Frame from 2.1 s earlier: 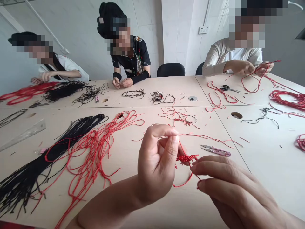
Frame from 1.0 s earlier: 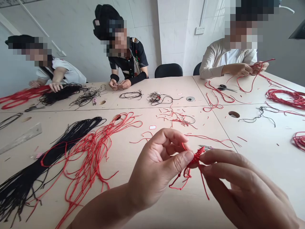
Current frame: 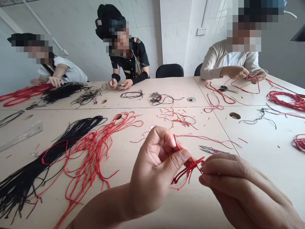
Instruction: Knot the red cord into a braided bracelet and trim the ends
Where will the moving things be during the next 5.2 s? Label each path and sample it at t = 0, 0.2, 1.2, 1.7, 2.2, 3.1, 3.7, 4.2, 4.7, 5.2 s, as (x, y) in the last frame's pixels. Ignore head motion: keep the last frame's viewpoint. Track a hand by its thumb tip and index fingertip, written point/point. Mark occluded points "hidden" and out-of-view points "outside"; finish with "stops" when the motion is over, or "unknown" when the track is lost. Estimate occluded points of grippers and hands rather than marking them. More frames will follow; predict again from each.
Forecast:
red braided cord bracelet: (192, 165) (192, 163) (200, 159) (198, 167) (195, 157) (193, 153) (192, 152) (192, 156) (188, 154) (193, 157)
left hand: (190, 149)/(172, 150) (191, 146)/(174, 145) (206, 160)/(192, 145) (196, 165)/(186, 152) (197, 156)/(192, 149) (196, 155)/(195, 128) (195, 151)/(191, 124) (198, 156)/(194, 121) (191, 145)/(180, 117) (194, 153)/(188, 122)
right hand: (215, 173)/(202, 182) (215, 169)/(203, 179) (209, 167)/(199, 176) (200, 159)/(187, 152) (204, 164)/(198, 169) (207, 159)/(201, 170) (205, 159)/(204, 173) (202, 161)/(200, 174) (207, 163)/(192, 165) (205, 156)/(200, 158)

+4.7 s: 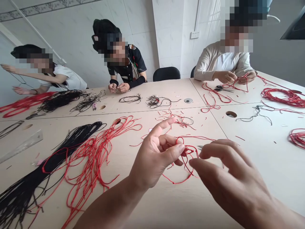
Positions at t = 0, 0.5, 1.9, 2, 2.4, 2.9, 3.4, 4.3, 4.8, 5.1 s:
red braided cord bracelet: (185, 153) (189, 156) (197, 158) (195, 155) (196, 162) (188, 157) (193, 158) (197, 168) (200, 172) (198, 157)
left hand: (186, 144)/(176, 118) (190, 152)/(183, 123) (191, 162)/(194, 142) (190, 160)/(189, 136) (194, 162)/(194, 129) (189, 160)/(186, 119) (198, 165)/(191, 126) (206, 187)/(205, 145) (206, 167)/(207, 174) (196, 153)/(191, 155)
right hand: (202, 161)/(188, 164) (200, 155)/(196, 157) (197, 146)/(195, 147) (196, 147)/(195, 148) (197, 150)/(192, 157) (194, 157)/(184, 155) (199, 142)/(202, 151) (204, 145)/(211, 155) (198, 150)/(204, 158) (183, 163)/(190, 160)

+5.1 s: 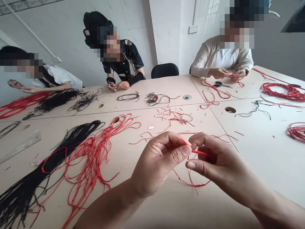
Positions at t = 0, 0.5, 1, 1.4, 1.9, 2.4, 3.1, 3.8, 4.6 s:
red braided cord bracelet: (196, 153) (189, 158) (192, 152) (191, 153) (184, 148) (186, 160) (189, 158) (188, 151) (192, 153)
left hand: (194, 149)/(189, 151) (189, 144)/(187, 154) (190, 142)/(186, 148) (186, 141)/(183, 146) (185, 136)/(181, 144) (189, 142)/(184, 145) (207, 169)/(186, 154) (195, 155)/(190, 142) (194, 148)/(190, 146)
right hand: (182, 159)/(189, 156) (187, 166)/(197, 177) (186, 158)/(189, 167) (200, 152)/(198, 157) (194, 164)/(187, 160) (206, 154)/(208, 163) (200, 152)/(197, 161) (204, 147)/(190, 148) (190, 150)/(199, 149)

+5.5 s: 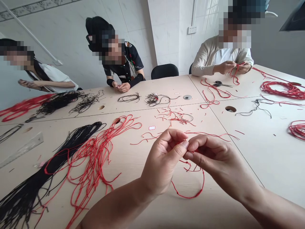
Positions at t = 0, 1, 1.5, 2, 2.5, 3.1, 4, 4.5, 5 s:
red braided cord bracelet: (188, 163) (187, 168) (187, 166) (197, 166) (188, 167) (191, 158) (196, 163) (201, 172) (204, 170)
left hand: (188, 141)/(186, 141) (175, 132)/(167, 134) (176, 128)/(168, 126) (198, 155)/(191, 144) (193, 155)/(179, 150) (191, 163)/(181, 139) (194, 167)/(191, 144) (192, 178)/(202, 164) (196, 174)/(210, 171)
right hand: (183, 151)/(188, 152) (204, 168)/(198, 179) (209, 173)/(197, 182) (210, 188)/(196, 184) (206, 172)/(194, 183) (202, 167)/(207, 162) (198, 163)/(199, 171) (199, 175)/(208, 183) (198, 175)/(210, 181)

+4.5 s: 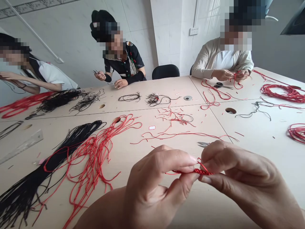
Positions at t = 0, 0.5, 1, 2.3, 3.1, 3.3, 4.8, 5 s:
red braided cord bracelet: (201, 172) (204, 170) (198, 154) (191, 159) (191, 158) (192, 155) (189, 149) (191, 150)
pink-handled thread snips: (203, 145) (203, 145) hidden hidden hidden hidden (209, 152) (208, 155)
left hand: (192, 178)/(202, 164) (195, 174)/(210, 171) (192, 164)/(201, 153) (194, 163)/(199, 164) (197, 164)/(199, 163) (193, 154)/(193, 166) (195, 150)/(190, 143) (199, 151)/(192, 144)
right hand: (199, 174)/(208, 183) (198, 174)/(209, 180) (203, 154)/(202, 164) (199, 162)/(197, 170) (194, 160)/(196, 168) (194, 156)/(194, 159) (211, 159)/(196, 148) (204, 159)/(197, 165)

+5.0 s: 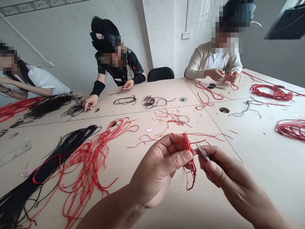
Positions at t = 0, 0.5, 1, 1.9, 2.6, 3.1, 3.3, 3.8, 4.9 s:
red braided cord bracelet: (189, 150) (192, 150) (191, 162) (198, 171) (200, 171) (199, 164) (198, 162) (202, 164) (187, 154)
pink-handled thread snips: (205, 155) (207, 156) (211, 165) (216, 162) (224, 166) (224, 166) (224, 166) hidden hidden
left hand: (196, 151)/(189, 144) (200, 153)/(195, 149) (190, 162)/(198, 164) (193, 169)/(202, 149) (204, 164)/(200, 159) (205, 156)/(197, 168) (204, 152)/(195, 166) (210, 160)/(199, 173) (189, 140)/(190, 146)
right hand: (202, 159)/(196, 164) (204, 161)/(196, 167) (219, 170)/(206, 160) (217, 164)/(208, 172) (199, 165)/(201, 175) (199, 161)/(202, 167) (198, 161)/(199, 171) (211, 156)/(203, 162) (192, 165)/(192, 161)

